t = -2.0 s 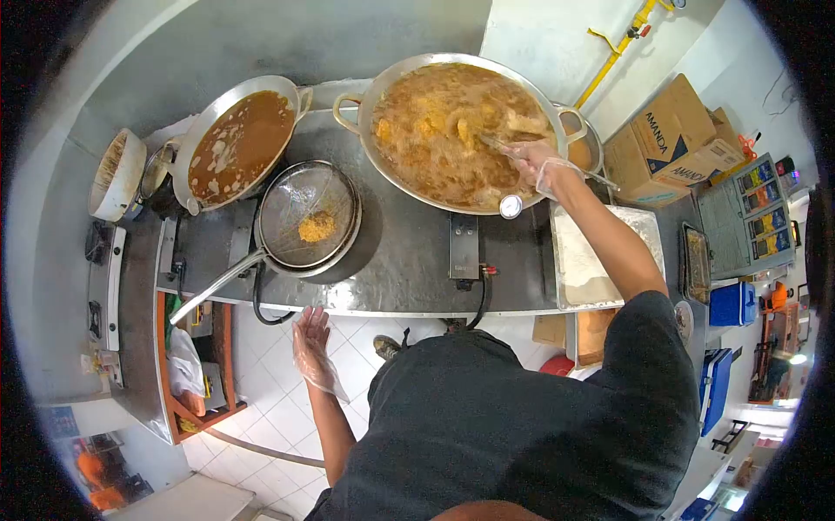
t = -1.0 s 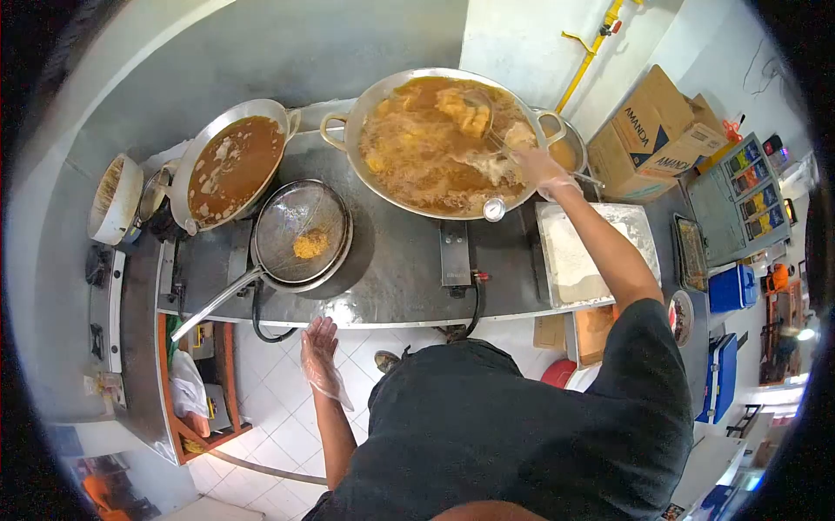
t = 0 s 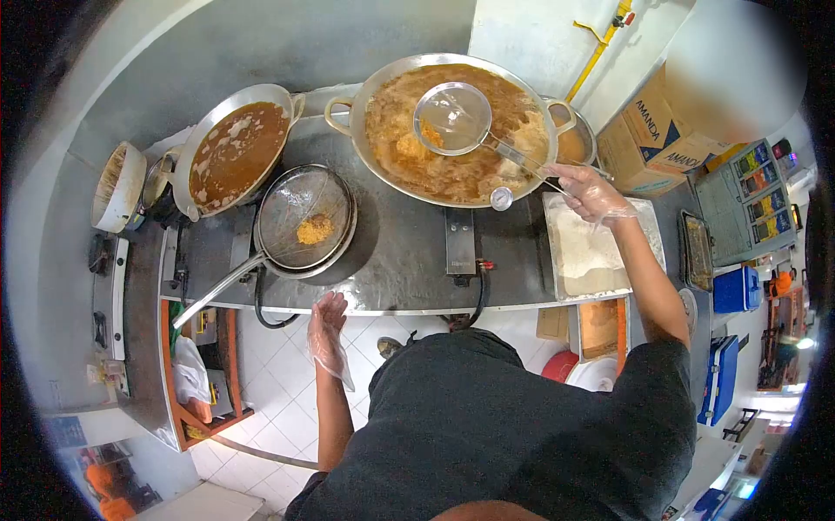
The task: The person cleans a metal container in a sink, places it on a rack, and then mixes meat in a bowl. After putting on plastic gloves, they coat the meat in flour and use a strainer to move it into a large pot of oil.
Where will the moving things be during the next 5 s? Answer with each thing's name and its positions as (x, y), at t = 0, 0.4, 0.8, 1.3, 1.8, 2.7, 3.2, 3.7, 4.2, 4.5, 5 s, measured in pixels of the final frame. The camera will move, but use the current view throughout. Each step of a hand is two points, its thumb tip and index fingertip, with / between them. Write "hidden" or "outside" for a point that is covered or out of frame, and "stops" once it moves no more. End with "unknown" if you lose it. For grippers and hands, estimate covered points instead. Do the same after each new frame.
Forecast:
metal mesh skimmer with wire handle: (470, 128) (398, 141) (296, 213) (486, 89) hidden hidden (464, 110) (487, 124) (358, 160) (301, 231) (322, 212)
left hand: (312, 306)/(331, 294) (309, 320)/(327, 307) (293, 345)/(312, 329) (299, 333)/(317, 321) (310, 334)/(324, 321) (300, 346)/(314, 328) (302, 321)/(322, 309) (317, 308)/(338, 297) (308, 312)/(330, 303) (316, 326)/(334, 324) (415, 311)/(423, 314)
right hand: (561, 184)/(544, 173) (508, 211)/(489, 192) (388, 242)/(368, 222) (553, 155)/(553, 145) (516, 149)/(515, 139) (494, 134)/(487, 130) (530, 148)/(523, 140) (560, 180)/(549, 173) (472, 235)/(459, 219) (390, 255)/(368, 238) (395, 273)/(388, 258)

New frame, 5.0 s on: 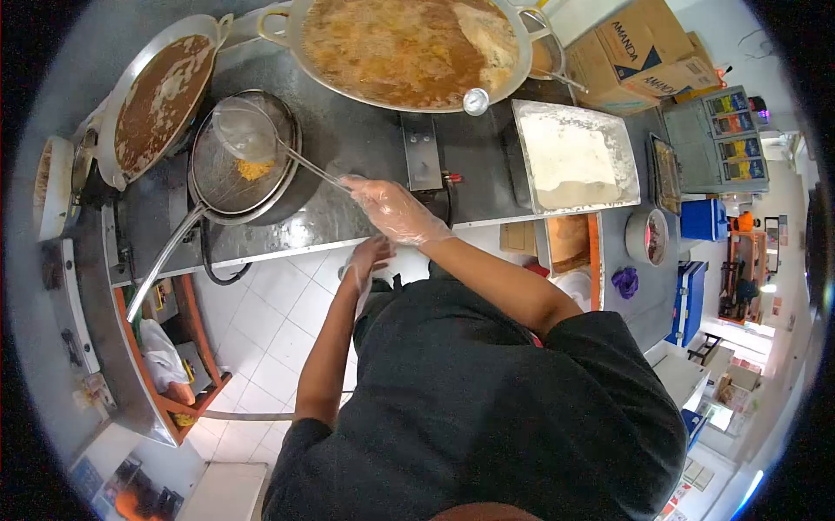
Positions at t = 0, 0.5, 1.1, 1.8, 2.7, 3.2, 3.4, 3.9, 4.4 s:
metal mesh skimmer with wire handle: (258, 137) (277, 167) (269, 150) (269, 111) (271, 108) (444, 41) (468, 52) (498, 53) (461, 0)
left hand: (379, 237)/(388, 240) (410, 201)/(425, 204) (413, 199)/(428, 200) (424, 191)/(438, 195) (425, 193)/(438, 198) (420, 199)/(433, 203) (421, 198)/(433, 201) (418, 201)/(433, 208) (340, 254)/(364, 247)
right hand: (356, 197)/(345, 180) (421, 202)/(406, 193) (415, 183)/(398, 175) (399, 161)/(380, 149) (408, 159)/(388, 144) (549, 131)/(527, 119) (569, 139)/(546, 129) (584, 111)/(567, 106) (499, 22)/(491, 18)

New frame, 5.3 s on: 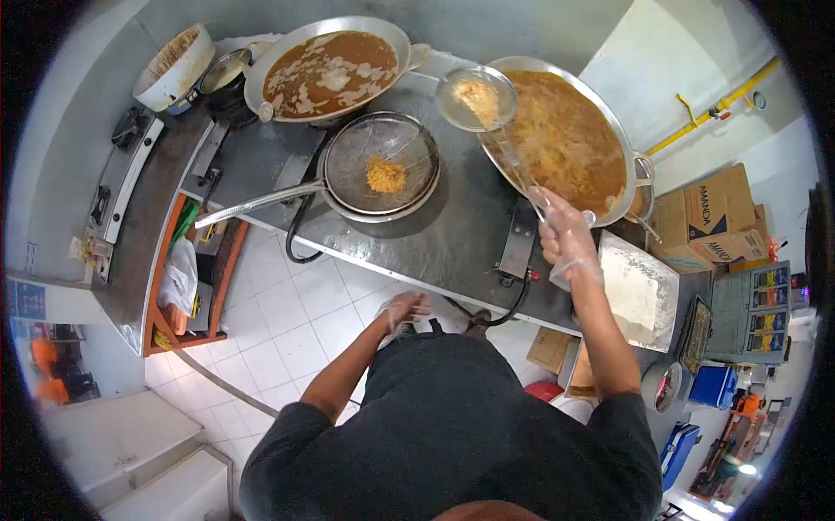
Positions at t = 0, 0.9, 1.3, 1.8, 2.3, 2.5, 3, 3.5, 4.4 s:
metal mesh skimmer with wire handle: (485, 112) (400, 185) stops
left hand: (419, 293)/(428, 297) (487, 275)/(491, 278) (485, 276)/(489, 278) (493, 274)/(496, 277) (488, 273)/(493, 273) (486, 272)/(492, 274) (482, 270)/(487, 272) (480, 268)/(488, 272) (603, 421)/(610, 406)
right hand: (546, 206)/(534, 192) (489, 293)/(484, 269) (621, 353)/(625, 335) (629, 367)/(634, 354) (622, 370)/(629, 355) (623, 371)/(629, 356) (612, 376)/(614, 365) (613, 376)/(615, 365) (635, 413)/(631, 407)

